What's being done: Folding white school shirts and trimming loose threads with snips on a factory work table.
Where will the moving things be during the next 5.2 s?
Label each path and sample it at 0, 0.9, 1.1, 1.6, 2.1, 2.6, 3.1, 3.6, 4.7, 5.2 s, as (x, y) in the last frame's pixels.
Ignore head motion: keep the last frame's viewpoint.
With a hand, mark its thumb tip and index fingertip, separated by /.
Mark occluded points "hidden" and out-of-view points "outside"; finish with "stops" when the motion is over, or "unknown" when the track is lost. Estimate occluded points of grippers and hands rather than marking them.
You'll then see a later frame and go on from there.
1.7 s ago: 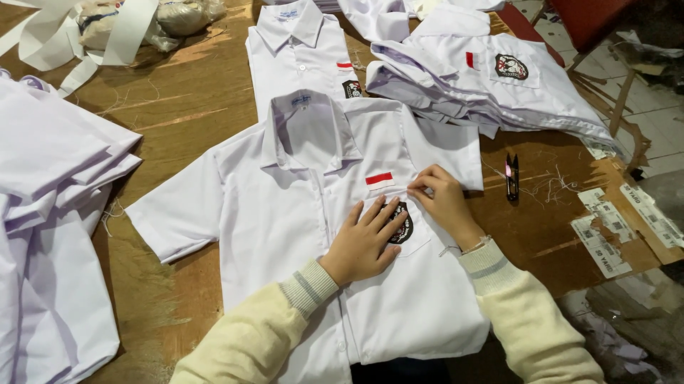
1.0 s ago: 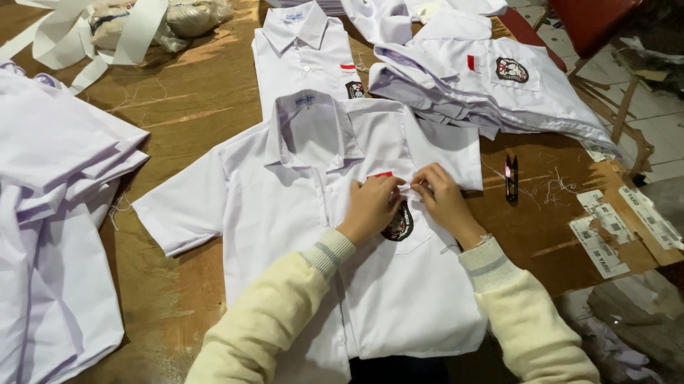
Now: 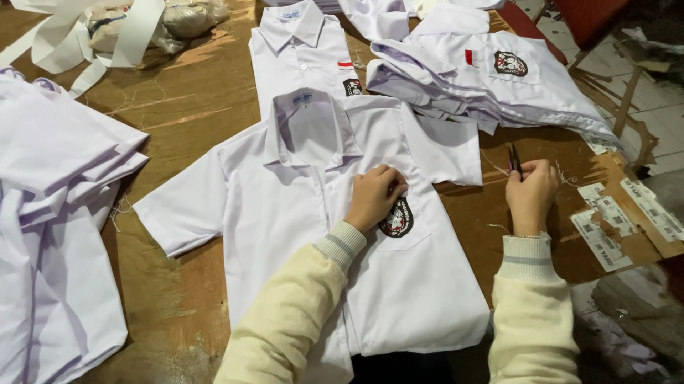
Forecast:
black and purple thread snips: (515, 165) (435, 192) (433, 193) (432, 190) (433, 190) (429, 192) (425, 191) (424, 191) (429, 186) (516, 156)
left hand: (406, 188)/(400, 184) (406, 191)/(401, 184) (407, 192)/(402, 185) (413, 187)/(409, 183) (410, 185)/(404, 183) (407, 184)/(400, 184) (407, 184)/(397, 185) (407, 184)/(398, 184) (404, 174)/(398, 177) (411, 150)/(407, 156)
right hand: (514, 174)/(524, 169) (425, 198)/(425, 181) (423, 201)/(423, 186) (424, 199)/(425, 186) (423, 197)/(425, 186) (421, 199)/(421, 188) (418, 198)/(419, 189) (417, 197)/(418, 189) (418, 193)/(423, 181) (514, 148)/(509, 147)

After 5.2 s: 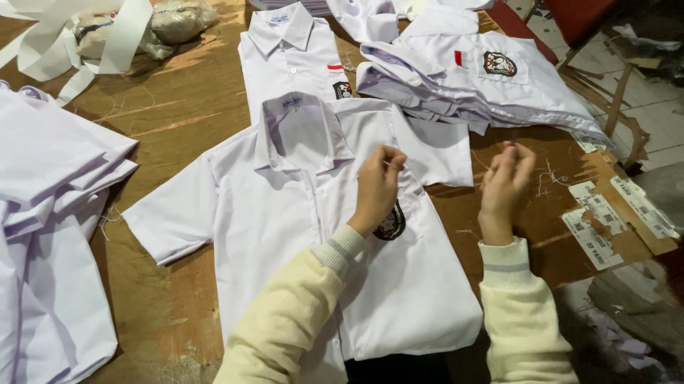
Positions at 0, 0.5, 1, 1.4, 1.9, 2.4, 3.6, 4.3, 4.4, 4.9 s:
white short-sleeved school shirt: (322, 228) (322, 228) (322, 228) (322, 228) (322, 228) (322, 228) (322, 228) (322, 228) (322, 228) (324, 252)
black and purple thread snips: (509, 156) (501, 162) (495, 167) (489, 171) (500, 175) (511, 180) stops
left hand: (404, 152)/(400, 157) (499, 186)/(499, 168) (390, 199)/(387, 178) (396, 205)/(383, 170) (380, 191)/(381, 166) (384, 197)/(380, 165) (370, 184)/(380, 158) (226, 208)/(218, 185) (226, 207)/(219, 182) (124, 229)/(137, 236)
right hand: (506, 148)/(502, 147) (628, 177)/(614, 178) (489, 168)/(503, 158) (474, 178)/(491, 166) (497, 157)/(507, 148) (402, 171)/(394, 166) (443, 175)/(460, 148) (306, 367)/(286, 328) (313, 369)/(292, 333) (329, 315)/(313, 275)

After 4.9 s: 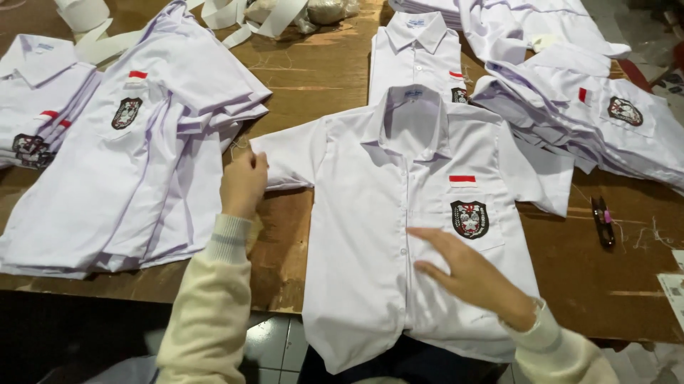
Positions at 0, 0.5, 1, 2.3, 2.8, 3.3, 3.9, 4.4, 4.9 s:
white short-sleeved school shirt: (406, 224) (405, 223) (404, 215) (409, 216) (406, 221) (411, 216) (428, 212) (422, 217) (414, 217)
left hand: (258, 151)/(261, 160) (325, 248)/(316, 248) (330, 282)/(309, 263) (338, 212)/(336, 197) (375, 138)/(397, 132) (392, 103)/(402, 95) (333, 258)/(322, 268) (346, 342)/(332, 322) (329, 351)/(324, 356)
right hand: (411, 269)/(401, 234) (382, 160)/(395, 139) (414, 140)/(412, 140) (422, 333)/(423, 339) unknown

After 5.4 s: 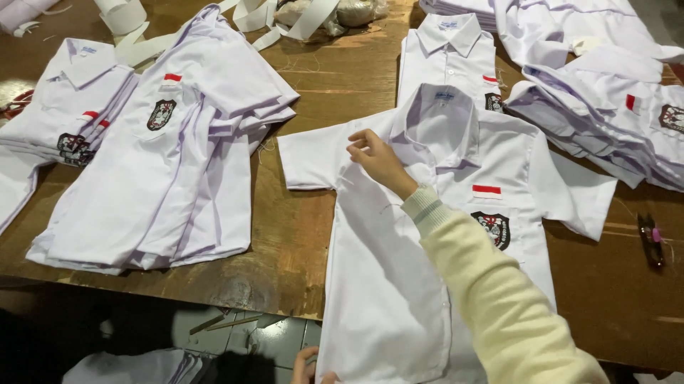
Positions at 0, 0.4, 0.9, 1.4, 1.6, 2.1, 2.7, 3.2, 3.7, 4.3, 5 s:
left hand: (328, 371)/(315, 350) (326, 245)/(319, 259) (314, 180)/(307, 163) (304, 179)/(303, 160) (305, 180)/(310, 161) (329, 196)/(332, 188) (328, 196)/(327, 194) (326, 194)/(319, 193) (335, 195)/(328, 194) (335, 198)/(333, 181) (330, 202)/(332, 198)
right hand: (348, 152)/(346, 146) (351, 215)/(352, 189) (351, 216)/(349, 190) (363, 218)/(336, 196) (365, 226)/(332, 211) (362, 224)/(340, 217) (359, 221)/(341, 217) (358, 221)/(341, 217) (357, 221)/(338, 217) (358, 222)/(338, 220) (371, 218)/(353, 205)

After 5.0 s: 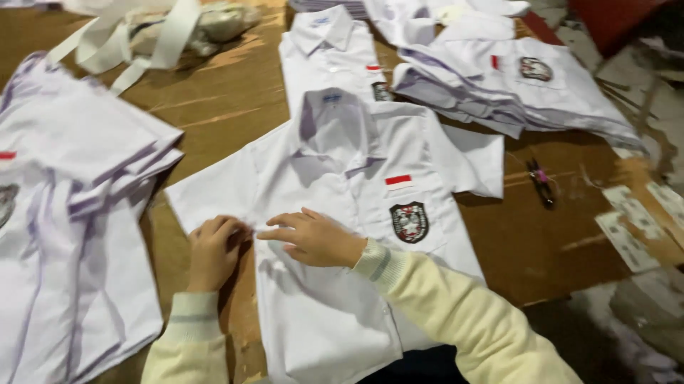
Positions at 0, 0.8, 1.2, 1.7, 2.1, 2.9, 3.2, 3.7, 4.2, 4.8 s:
white short-sleeved school shirt: (358, 235) (350, 216) (354, 216) (362, 227) (365, 222) (357, 223) (358, 222) (356, 223) (356, 220) (362, 224)
black and purple thread snips: (541, 181) (529, 166) (530, 166) (396, 165) (249, 211) (253, 212) (257, 219) (243, 231) (292, 214) (321, 223)
left hand: (247, 237)/(247, 233) (229, 226)/(229, 228) (228, 226)/(228, 225) (242, 223)/(234, 220) (245, 219)/(240, 215) (243, 222)/(242, 219) (243, 221)/(241, 218) (237, 227)/(231, 219) (243, 236)/(236, 208) (291, 151)/(294, 150)
right hand: (292, 242)/(269, 235) (522, 179)/(531, 169) (529, 181)/(531, 167) (395, 168)/(397, 150) (246, 216)/(245, 202) (250, 217)/(252, 206) (262, 226)/(256, 211) (248, 256)/(256, 230) (293, 239)/(294, 221) (318, 242)/(321, 232)

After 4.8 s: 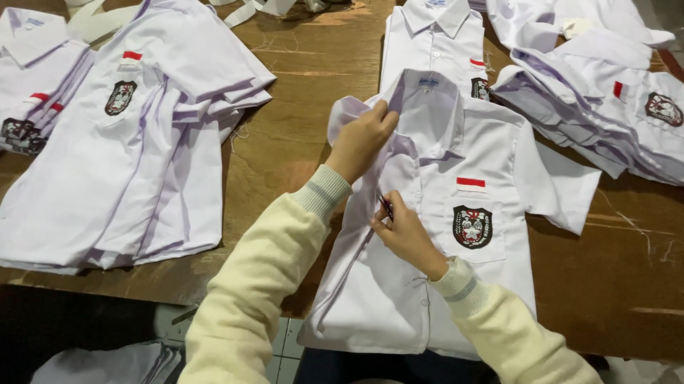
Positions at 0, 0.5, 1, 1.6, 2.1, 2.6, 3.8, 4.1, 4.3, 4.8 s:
black and purple thread snips: (385, 205) (421, 187) (408, 175) (410, 175) (411, 178) (395, 180) (385, 173) (384, 171) (384, 170) (395, 172)
left hand: (377, 129)/(381, 128) (380, 160)/(387, 161) (376, 218)/(378, 180) (380, 201)/(374, 199) (375, 193)/(369, 194) (378, 193)/(371, 189) (365, 187)/(358, 182) (357, 181)/(354, 182) (352, 178)/(353, 179) (359, 189)/(352, 179)
right hand: (374, 222)/(380, 213) (398, 201)/(409, 192) (389, 187)/(396, 175) (393, 185)/(401, 177) (392, 185)/(402, 177) (381, 186)/(391, 177) (369, 176)/(381, 175) (369, 175)/(380, 174) (369, 175)/(379, 174) (370, 176)/(386, 174)

